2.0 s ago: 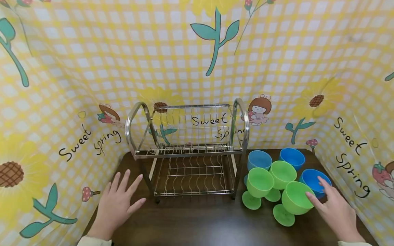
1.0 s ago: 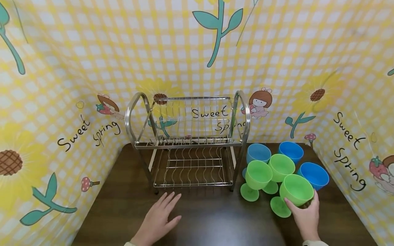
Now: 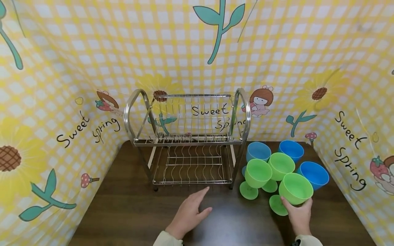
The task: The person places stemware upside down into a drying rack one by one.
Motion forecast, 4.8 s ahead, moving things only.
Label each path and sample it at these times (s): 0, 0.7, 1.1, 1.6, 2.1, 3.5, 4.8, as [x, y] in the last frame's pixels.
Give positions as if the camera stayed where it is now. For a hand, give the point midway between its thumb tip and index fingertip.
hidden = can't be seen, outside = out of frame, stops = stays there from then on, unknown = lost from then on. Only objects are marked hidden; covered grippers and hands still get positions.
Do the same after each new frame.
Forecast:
green plastic goblet: [294, 191] [289, 199] [273, 201] [247, 207] [228, 211] [224, 209] [241, 193]
left hand: [204, 195] [208, 193] [214, 197] [210, 202] [214, 203] [205, 206] [219, 199]
right hand: [286, 193] [281, 197] [267, 202] [243, 207] [223, 210] [220, 208] [239, 194]

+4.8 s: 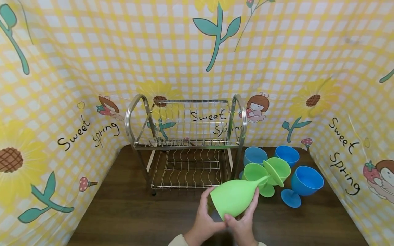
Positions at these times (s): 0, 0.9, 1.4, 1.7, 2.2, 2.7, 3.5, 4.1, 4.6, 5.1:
green plastic goblet: [238, 195] [238, 190] [240, 165] [238, 159] [230, 143] [224, 120] [212, 107] [215, 109] [214, 112] [213, 116]
left hand: [217, 201] [181, 181] [139, 168] [132, 162] [130, 153] stops
right hand: [235, 196] [234, 190] [236, 167] [234, 157] [224, 143] [217, 119] [205, 108] [207, 109] [207, 112] [206, 116]

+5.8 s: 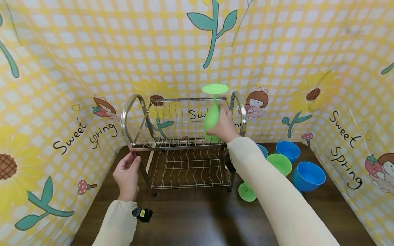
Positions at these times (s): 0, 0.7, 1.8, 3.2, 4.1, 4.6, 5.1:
green plastic goblet: [247, 192] [247, 192] [247, 192] [256, 180] [253, 184] [243, 191] [241, 197]
left hand: [131, 154] [130, 156] [167, 179] [233, 183] [240, 184] [234, 187] [232, 192]
right hand: [205, 118] [206, 126] [247, 173] [249, 180] [247, 185] [238, 190] [236, 197]

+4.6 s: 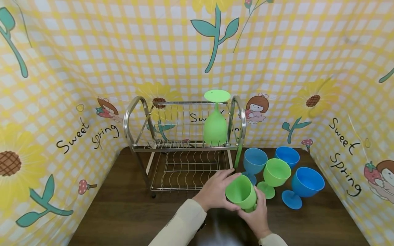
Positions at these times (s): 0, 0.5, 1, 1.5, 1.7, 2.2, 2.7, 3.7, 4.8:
green plastic goblet: [242, 194] [240, 200] [237, 203] [228, 198] [226, 195] [234, 192] [235, 191] [234, 190] [234, 183]
left hand: [233, 189] [231, 194] [226, 198] [214, 194] [208, 193] [212, 201] [216, 199] [215, 200] [162, 174]
right hand: [237, 193] [234, 200] [230, 202] [231, 200] [233, 198] [238, 194] [234, 192] [228, 181] [230, 181]

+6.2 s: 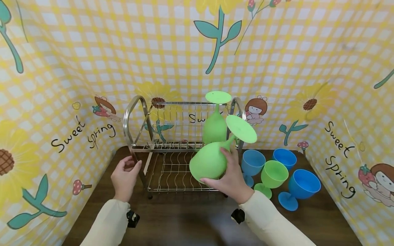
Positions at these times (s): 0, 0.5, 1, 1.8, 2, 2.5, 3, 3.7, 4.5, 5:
green plastic goblet: [214, 159] [199, 145] [188, 127] [185, 117] [185, 116] [183, 119] [184, 121] [185, 125] stops
right hand: [204, 162] [190, 150] [178, 133] [175, 120] [175, 119] [173, 120] [175, 122] [175, 126] [174, 125] [176, 149]

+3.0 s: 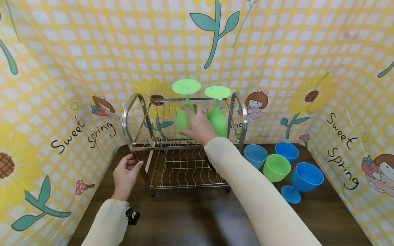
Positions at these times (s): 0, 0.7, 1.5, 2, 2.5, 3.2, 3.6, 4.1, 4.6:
left hand: [133, 158] [134, 158] [130, 158] [133, 163] [158, 179] [187, 183] [200, 188] [217, 186] [233, 185]
right hand: [174, 119] [174, 123] [174, 122] [176, 147] [197, 174] [242, 184] [267, 179] [277, 164] [274, 164]

